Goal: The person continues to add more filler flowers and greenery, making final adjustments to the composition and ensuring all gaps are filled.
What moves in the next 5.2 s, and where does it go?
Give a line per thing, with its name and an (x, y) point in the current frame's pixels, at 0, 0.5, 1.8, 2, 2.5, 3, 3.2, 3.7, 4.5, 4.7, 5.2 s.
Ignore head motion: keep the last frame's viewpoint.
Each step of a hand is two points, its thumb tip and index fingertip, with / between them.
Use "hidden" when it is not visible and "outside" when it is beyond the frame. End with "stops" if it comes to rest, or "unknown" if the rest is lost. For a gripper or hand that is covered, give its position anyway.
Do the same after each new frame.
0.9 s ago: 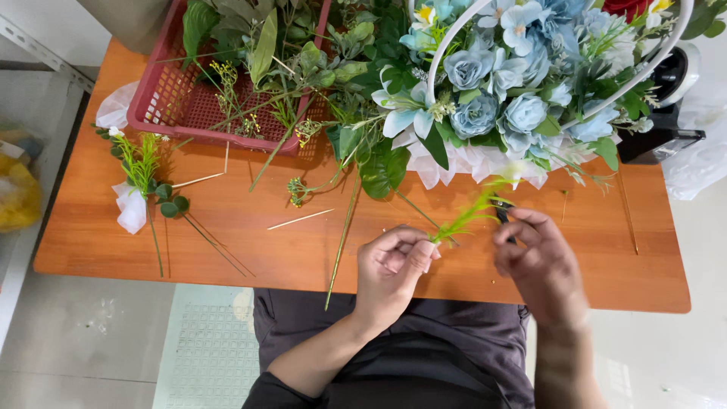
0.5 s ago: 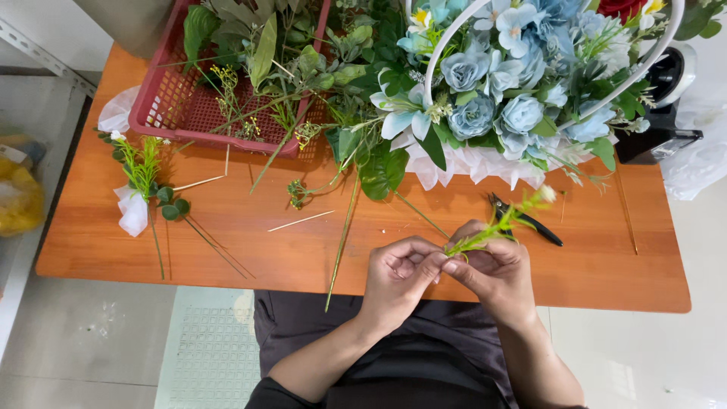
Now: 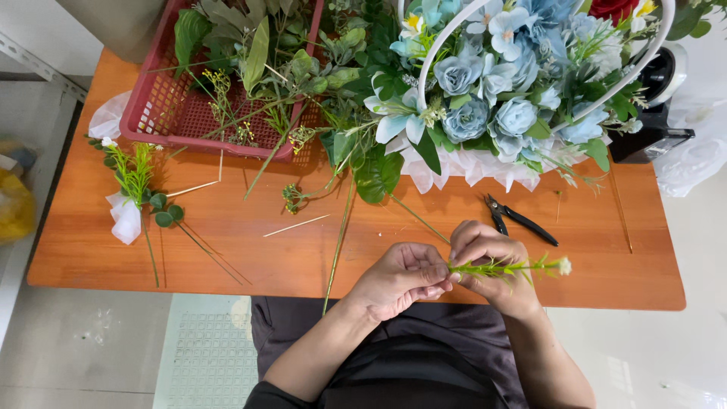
green leafy sprig with white flower: (507, 268) (529, 241) (511, 222) (499, 226) (496, 244) (496, 236) (498, 238) (509, 223) (508, 237) (502, 229) (504, 224)
left hand: (449, 271)/(447, 274) (461, 265)/(465, 256) (465, 267)/(460, 258) (465, 264)/(462, 263) (455, 276)/(455, 275) (455, 278)/(455, 278) (456, 278)/(456, 277) (465, 261)/(461, 248) (455, 273)/(458, 274) (455, 270)/(456, 273) (447, 263)/(452, 259)
right hand: (444, 275)/(453, 269) (472, 258)/(483, 267) (470, 256)/(475, 261) (467, 261)/(473, 266) (463, 276)/(467, 273) (465, 280)/(473, 275) (466, 279)/(469, 274) (459, 259)/(469, 262) (463, 277)/(466, 272) (462, 272)/(469, 274) (465, 266)/(476, 249)

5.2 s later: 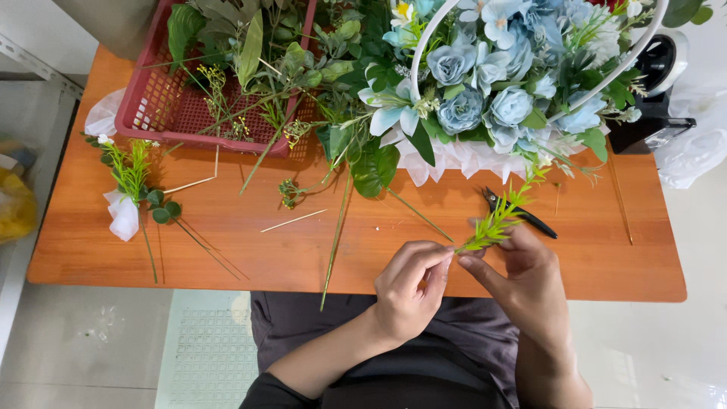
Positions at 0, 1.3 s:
green leafy sprig with white flower: (501, 216) (517, 223)
right hand: (463, 259)/(474, 241) (457, 254)/(461, 256)

